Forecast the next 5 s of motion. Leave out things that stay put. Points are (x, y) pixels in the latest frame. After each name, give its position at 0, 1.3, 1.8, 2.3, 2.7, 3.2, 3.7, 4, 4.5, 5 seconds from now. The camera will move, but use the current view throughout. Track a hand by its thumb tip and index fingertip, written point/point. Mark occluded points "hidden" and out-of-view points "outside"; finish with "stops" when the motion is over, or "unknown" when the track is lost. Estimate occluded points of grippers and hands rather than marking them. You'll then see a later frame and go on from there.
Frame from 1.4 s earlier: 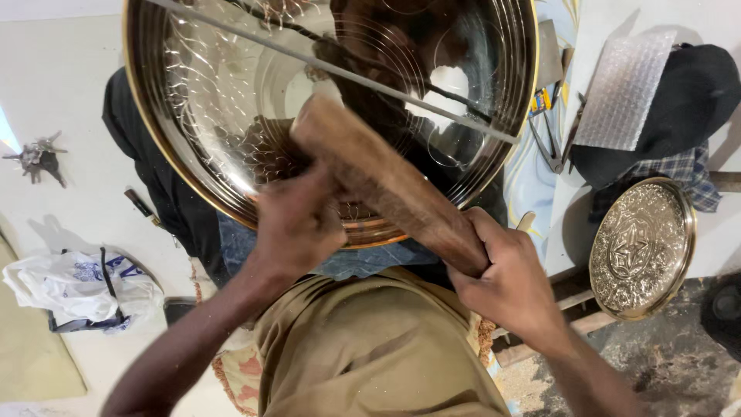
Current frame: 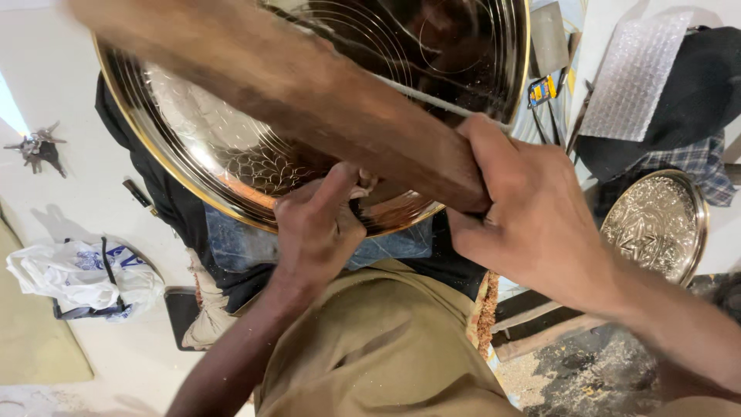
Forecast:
wooden mallet stick: (289, 98) (473, 229) (456, 216) (504, 114) (385, 101) (403, 59) (376, 92) (252, 79) (268, 104) (375, 125)
small metal chisel: (362, 182) (401, 218) (400, 215) (384, 184) (376, 174) (312, 166) (328, 171) (330, 171) hidden hidden
left hand: (339, 208)/(352, 175) (367, 192)/(418, 206) (378, 202)/(419, 197) (338, 200)/(371, 170) (332, 204)/(365, 168) (315, 174)/(316, 176) (322, 193)/(330, 158) (320, 195)/(322, 154) (337, 203)/(337, 153) (343, 202)/(368, 162)
right hand: (479, 209)/(480, 175) (429, 281)/(446, 277) (440, 258)/(456, 256) (464, 239)/(479, 209) (461, 228)/(466, 177) (424, 220)/(440, 171) (435, 220)/(454, 163) (423, 221)/(421, 153) (455, 212)/(442, 158) (465, 230)/(477, 179)

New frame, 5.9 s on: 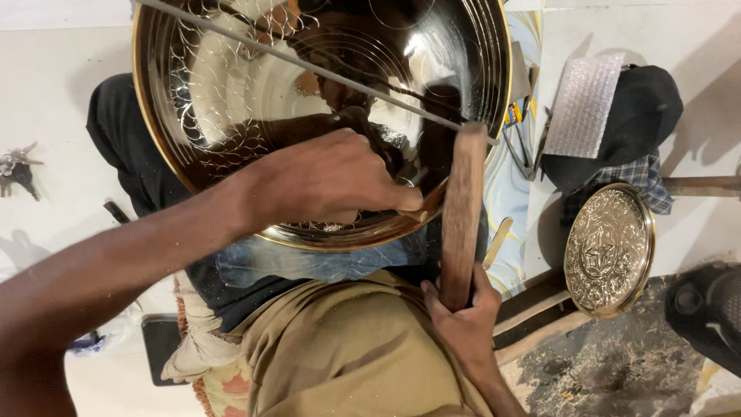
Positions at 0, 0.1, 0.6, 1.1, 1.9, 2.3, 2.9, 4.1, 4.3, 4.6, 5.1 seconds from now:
wooden mallet stick: (463, 217) (484, 238) (459, 199) (370, 147) (307, 109) (353, 100) (287, 153) (379, 169) (427, 137) (483, 184) (433, 187)
small metal chisel: (413, 213) (411, 217) (408, 205) (388, 198) (358, 186) (324, 175) hidden hidden (402, 178) (407, 199) (384, 188)
left hand: (368, 202)/(419, 198) (373, 197)/(421, 202) (361, 197)/(407, 187) (339, 208)/(365, 171) (339, 222)/(349, 185) (333, 187)/(332, 166) (324, 200)/(326, 176) (341, 210)/(369, 180) (338, 183)/(384, 172) (355, 187)/(404, 181) (348, 182)/(396, 181)
right hand: (427, 286)/(445, 270) (429, 282)/(445, 272) (442, 263)/(459, 244) (467, 241)/(472, 197) (453, 216)/(448, 170) (445, 212)/(449, 181) (453, 202)/(449, 152) (477, 250)/(484, 209) (444, 242)/(459, 222) (430, 273)/(450, 254) (448, 262)/(463, 236)

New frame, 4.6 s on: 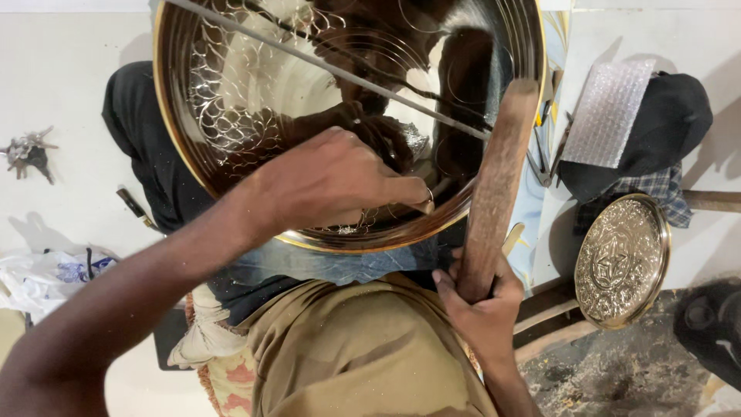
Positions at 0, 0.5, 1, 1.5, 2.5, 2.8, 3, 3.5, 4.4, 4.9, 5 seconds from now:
wooden mallet stick: (498, 191) (447, 192) (390, 113) (334, 163) (313, 104) (420, 78) (368, 155) (444, 127) (401, 123) (595, 153) (631, 124)
small metal chisel: (423, 206) (399, 193) (378, 181) (378, 177) (379, 168) (376, 162) (382, 162) (394, 164) (293, 159) (192, 183) (172, 177)
large shiny brass plate: (348, 67) (348, 67) (348, 67) (348, 67) (348, 67) (348, 67) (348, 67) (348, 67) (348, 67) (348, 67) (352, 107)
left hand: (370, 190)/(421, 188) (363, 184)/(411, 186) (343, 209)/(362, 189) (351, 210)/(356, 183) (355, 196)/(371, 160) (345, 198)/(368, 158) (349, 190)/(365, 164) (345, 181)/(388, 159) (291, 157)/(302, 134) (218, 188)/(197, 166) (202, 179)/(181, 161)
right hand: (439, 277)/(460, 260) (458, 268)/(475, 243) (491, 238)/(492, 184) (478, 228)/(471, 172) (458, 208)/(445, 147) (474, 200)/(490, 162) (485, 229)/(485, 155) (443, 229)/(457, 200) (459, 223)/(470, 178) (478, 215)/(498, 205) (492, 196)/(512, 184)

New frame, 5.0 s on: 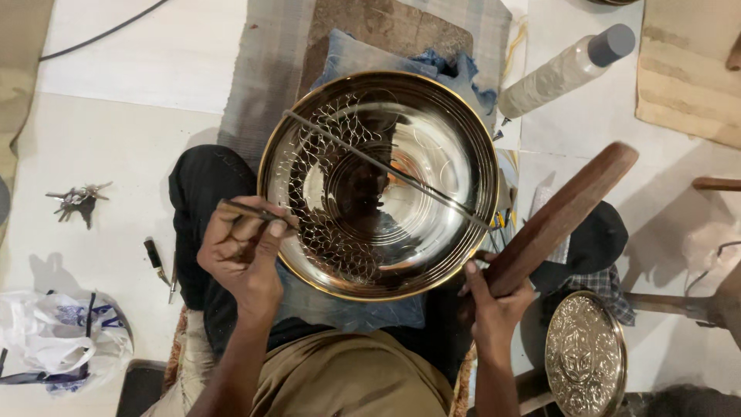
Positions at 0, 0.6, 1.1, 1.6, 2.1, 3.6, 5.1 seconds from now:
wooden mallet stick: (558, 220) (572, 189) (545, 229) (498, 231) (401, 231) (413, 226) (422, 248)
small metal chisel: (257, 213) (239, 184) (246, 130) (373, 231) (375, 247) (385, 259) (385, 274)
left hand: (277, 217)/(265, 204) (261, 187)/(241, 166) (268, 145)/(256, 117) (357, 250)/(375, 226) (342, 261)/(372, 236) (345, 270)/(378, 252) (347, 273)/(392, 265)
right hand: (469, 267)/(484, 259) (474, 250)/(489, 240) (450, 273)/(466, 263) (437, 295)/(453, 284) (421, 321)/(434, 292) (441, 308)/(455, 280) (412, 323)/(428, 311)

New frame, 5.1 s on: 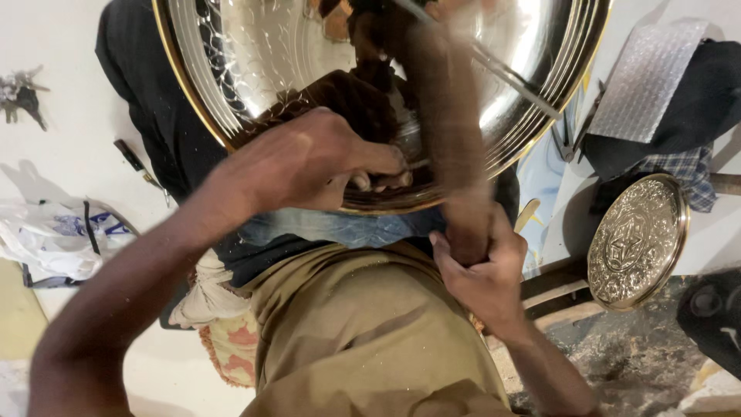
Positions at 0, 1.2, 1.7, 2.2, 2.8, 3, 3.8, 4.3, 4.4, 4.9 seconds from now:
wooden mallet stick: (454, 133) (572, 173) (559, 256) (470, 235) (471, 232) (471, 228) (493, 146) (638, 106) (473, 114) (605, 157)
small metal chisel: (399, 178) (478, 159) (473, 180) (447, 197) (443, 195) (445, 186) (433, 147) (425, 125) (433, 128) (460, 139)
left hand: (347, 178)/(410, 165) (432, 151)/(507, 140) (483, 162)/(544, 191) (453, 196)/(467, 199) (471, 217)/(504, 247) (450, 179)/(480, 199) (397, 121)/(462, 114) (396, 119)/(442, 97) (374, 124)/(423, 90) (422, 129)/(473, 119)
right hand: (437, 234)/(458, 220) (491, 192)/(511, 193) (519, 127)/(527, 132) (498, 127)/(514, 151) (509, 116)/(517, 151) (502, 125)/(515, 150) (507, 180)/(517, 179) (537, 176)/(546, 173) (554, 194)/(559, 181) (471, 229)/(498, 215)

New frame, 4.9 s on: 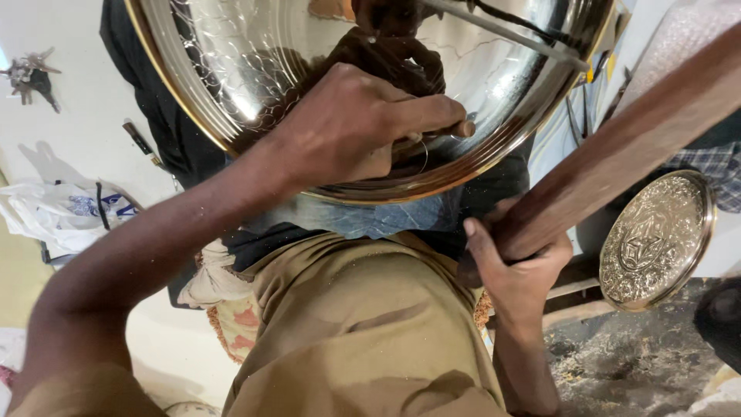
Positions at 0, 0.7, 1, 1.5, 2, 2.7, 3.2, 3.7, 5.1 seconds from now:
wooden mallet stick: (625, 151) (616, 193) (494, 173) (536, 241) (475, 169) (491, 86) (638, 200) (503, 140) (553, 189)
small metal chisel: (461, 127) (458, 163) (438, 171) (430, 182) (422, 156) (411, 117) (367, 82) (435, 126) (427, 178)
left hand: (420, 116)/(476, 105) (415, 127)/(459, 130) (405, 152)/(466, 165) (409, 160)/(437, 170) (383, 123)/(398, 128) (367, 127)/(413, 100) (364, 98)/(385, 60) (387, 123)/(436, 105) (392, 143)/(429, 156)
right hand: (473, 223)/(503, 210) (470, 218)/(498, 205) (450, 223)/(477, 208) (452, 226)/(463, 224) (460, 220)/(484, 201) (492, 186)/(518, 147) (471, 187)/(555, 155) (464, 236)/(495, 219) (445, 238)/(474, 226)

